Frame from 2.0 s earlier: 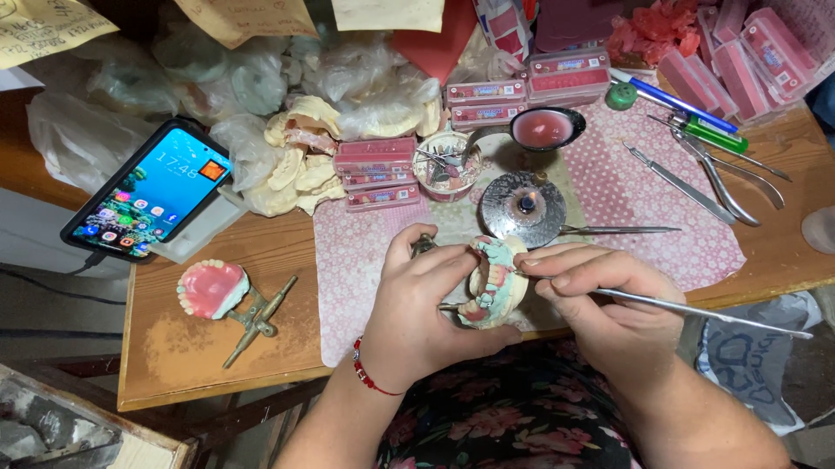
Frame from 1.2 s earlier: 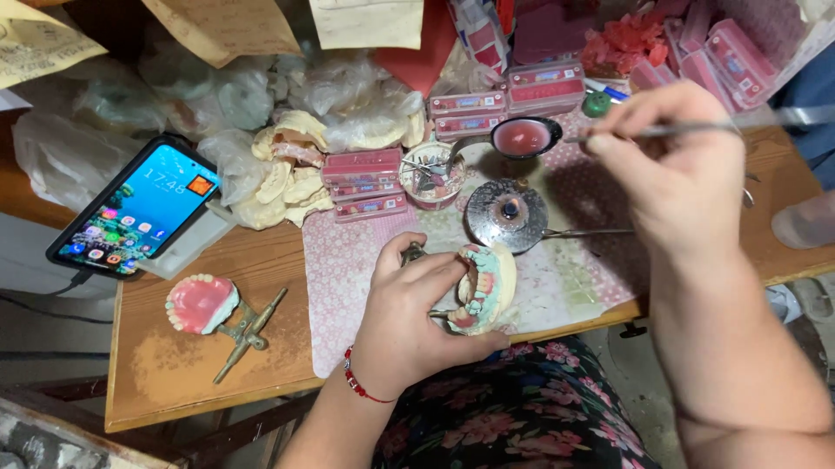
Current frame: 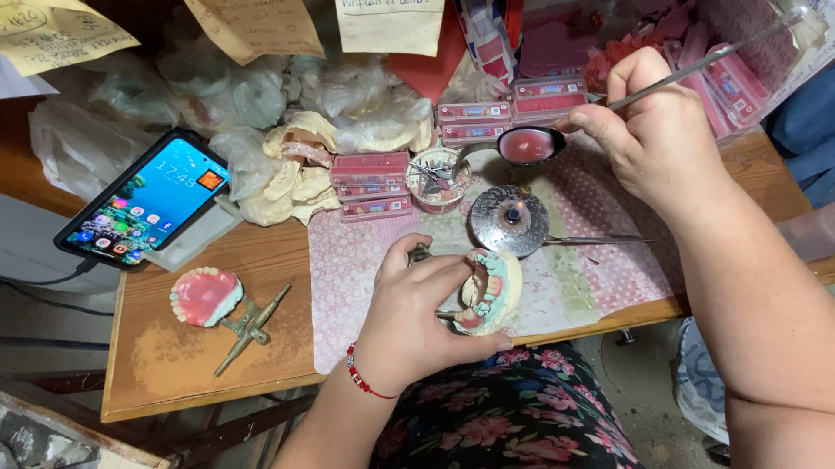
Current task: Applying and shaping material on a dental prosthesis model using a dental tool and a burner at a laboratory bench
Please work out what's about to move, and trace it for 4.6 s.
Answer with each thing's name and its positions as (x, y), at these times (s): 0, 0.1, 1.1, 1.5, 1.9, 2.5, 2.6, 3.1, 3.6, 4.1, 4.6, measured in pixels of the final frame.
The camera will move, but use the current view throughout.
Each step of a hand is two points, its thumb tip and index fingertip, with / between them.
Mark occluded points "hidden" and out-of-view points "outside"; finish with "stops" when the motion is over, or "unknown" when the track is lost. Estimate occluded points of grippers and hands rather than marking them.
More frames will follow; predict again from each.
lower denture model on brass articulator frame: (485, 289) (485, 290) (483, 289) (483, 313) (480, 363) (477, 304) (469, 305) (461, 306) (452, 298) (443, 302) (416, 282)
long flat-ended metal wax carver: (678, 74) (677, 75) (652, 150) (605, 206) (611, 213) stops
slim spoon-tipped metal wax spatula: (600, 240) (600, 240) (600, 240) (600, 240) (600, 240) (600, 240) (600, 240) (600, 240) (600, 240) (600, 240) (592, 256)
left hand: (511, 345)/(474, 287) (511, 345)/(472, 287) (505, 346)/(470, 280) (494, 387)/(471, 298) (475, 427)/(481, 328) (470, 388)/(361, 263) (470, 366)/(395, 259) (466, 350)/(425, 271) (465, 351)/(415, 265) (466, 368)/(405, 266) (452, 337)/(381, 274)
right hand: (574, 106)/(618, 109) (576, 101)/(617, 106) (636, 146)/(656, 138) (606, 212)/(616, 203) (549, 379)/(505, 279) (506, 357)/(516, 295) (501, 351)/(510, 295) (495, 344)/(502, 292) (486, 343)/(489, 282) (481, 352)/(479, 286) (632, 270)/(617, 258)

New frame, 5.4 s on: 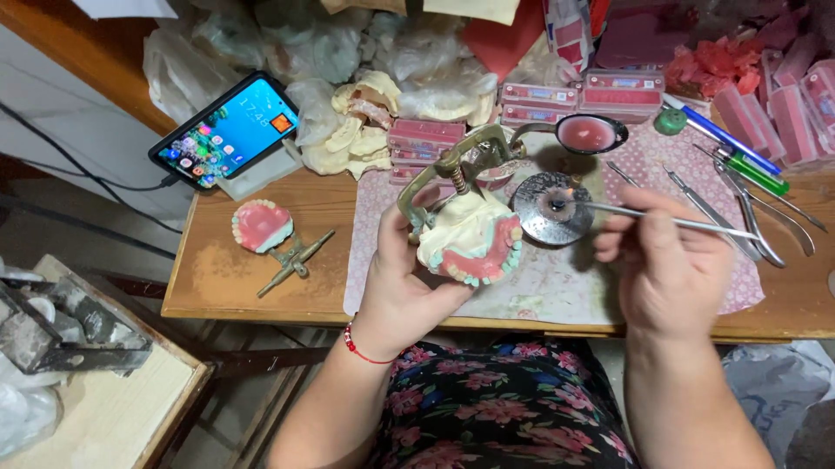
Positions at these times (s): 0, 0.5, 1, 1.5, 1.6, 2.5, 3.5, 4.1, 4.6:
slim spoon-tipped metal wax spatula: (659, 219) (659, 212) (655, 211) (681, 190) (691, 168) (678, 165) (642, 202) (595, 250) (602, 258)
left hand: (477, 279)/(427, 189) (492, 261)/(438, 187) (478, 285)/(439, 223) (483, 269)/(448, 236) (484, 269)/(451, 238) (488, 269)/(452, 245) (477, 275)/(443, 227) (485, 269)/(440, 216) (491, 269)/(441, 216)
right hand: (654, 209)/(633, 195) (669, 204)/(635, 203) (661, 204)/(647, 202) (690, 181)/(677, 184) (707, 161)/(689, 162) (708, 160)/(678, 157) (673, 196)/(648, 196) (619, 246)/(596, 246) (619, 260)/(600, 253)

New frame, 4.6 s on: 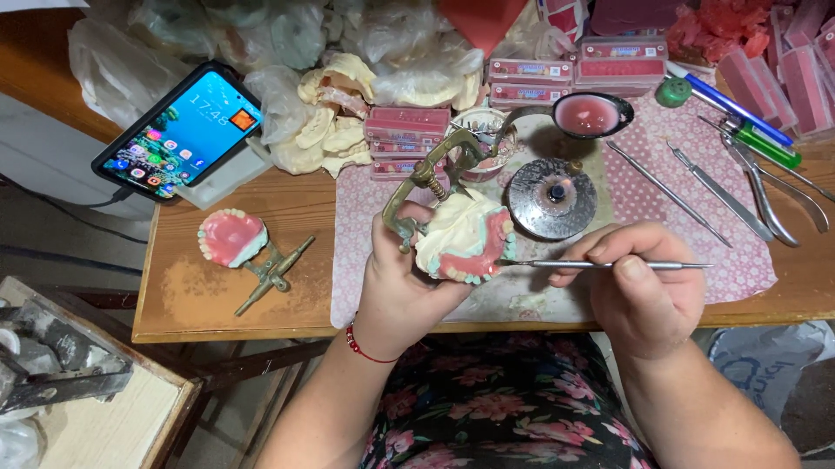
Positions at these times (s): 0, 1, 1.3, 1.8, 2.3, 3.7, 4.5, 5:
slim spoon-tipped metal wax spatula: (603, 264) (663, 209) (657, 204) (658, 208) (658, 208) (658, 210) (656, 210) (612, 288)
right hand: (621, 266)/(600, 258) (686, 199)/(649, 201) (667, 192)/(645, 191) (666, 197)/(650, 196) (665, 197)/(649, 196) (669, 197)/(649, 197) (667, 198)/(649, 198) (624, 295)/(586, 280)

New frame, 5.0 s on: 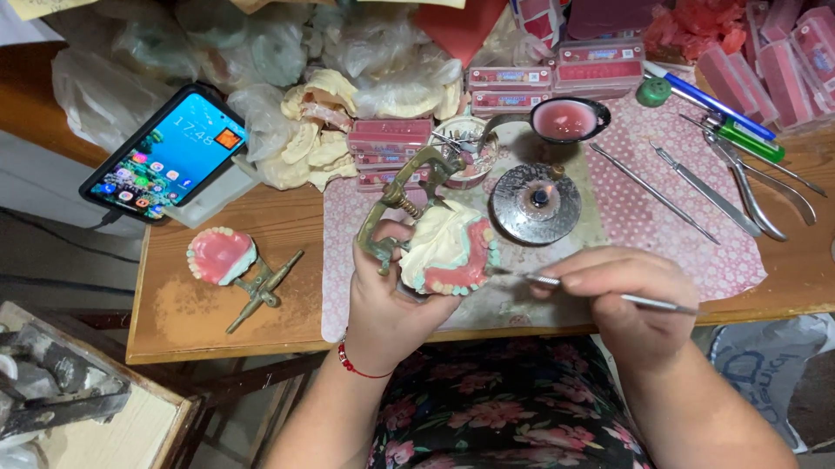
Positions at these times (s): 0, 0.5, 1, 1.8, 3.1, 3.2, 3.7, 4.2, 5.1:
slim spoon-tipped metal wax spatula: (595, 290) (580, 302) (580, 303) (582, 299) (565, 307) (563, 305) (565, 308) (553, 304) (559, 302)
right hand: (606, 297)/(570, 284) (581, 312)/(548, 298) (578, 314)/(547, 299) (576, 308)/(552, 295) (565, 322)/(534, 302) (562, 319)/(532, 298) (562, 331)/(528, 306) (554, 325)/(522, 301) (558, 323)/(524, 297)

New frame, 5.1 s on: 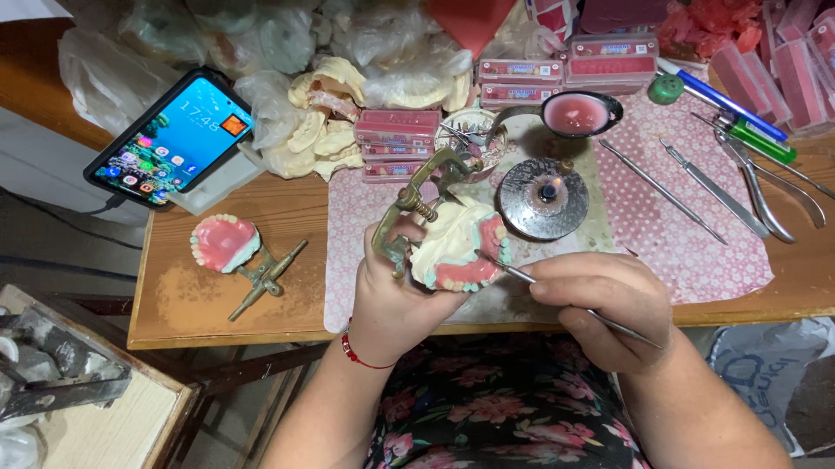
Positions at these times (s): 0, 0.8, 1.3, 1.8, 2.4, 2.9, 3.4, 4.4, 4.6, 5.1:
lower denture model on brass articulator frame: (447, 233) (439, 240) (431, 256) (430, 253) (437, 222) stops
slim spoon-tipped metal wax spatula: (569, 300) (573, 326) (648, 281) (645, 263) (678, 157) (669, 156) (635, 193) (577, 265) (574, 271) (569, 291)
left hand: (468, 274)/(409, 242) (485, 278)/(420, 239) (456, 301)/(421, 265) (464, 299)/(430, 258) (450, 280)/(410, 254) (454, 279)/(408, 216) (464, 263)/(375, 189) (464, 256)/(404, 206) (465, 258)/(404, 206) (468, 257)/(411, 202)
right hand: (568, 320)/(532, 294) (576, 346)/(542, 322) (662, 309)/(646, 281) (658, 275)/(660, 253) (687, 144)/(666, 143) (683, 152)/(663, 145) (658, 188)/(637, 186) (585, 276)/(561, 261) (579, 279)/(556, 267) (574, 304)/(553, 290)

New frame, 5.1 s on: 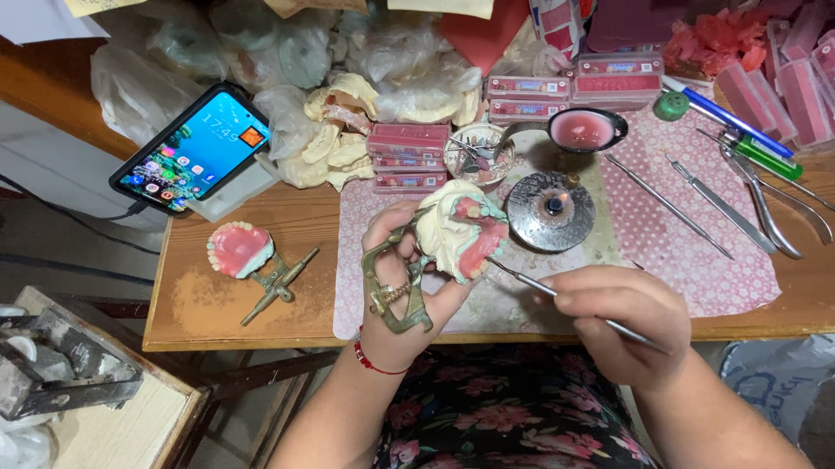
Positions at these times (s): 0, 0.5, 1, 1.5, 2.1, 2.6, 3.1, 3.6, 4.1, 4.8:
slim spoon-tipped metal wax spatula: (577, 305) (571, 305) (559, 301) (560, 313) (557, 307) (579, 289) (577, 297) (672, 249) (684, 232) (686, 236)
left hand: (477, 269)/(422, 215) (476, 273)/(422, 217) (478, 267)/(412, 216) (476, 264)/(412, 214) (468, 265)/(411, 213) (472, 265)/(409, 207) (467, 268)/(399, 206) (472, 283)/(393, 196) (472, 283)/(398, 190) (469, 302)/(395, 207)
right hand: (582, 318)/(561, 304) (578, 327)/(555, 302) (561, 328)/(534, 294) (562, 341)/(532, 309) (562, 333)/(529, 300) (578, 312)/(554, 282) (583, 317)/(553, 288) (699, 262)/(672, 247) (731, 231)/(689, 230) (728, 233)/(684, 231)

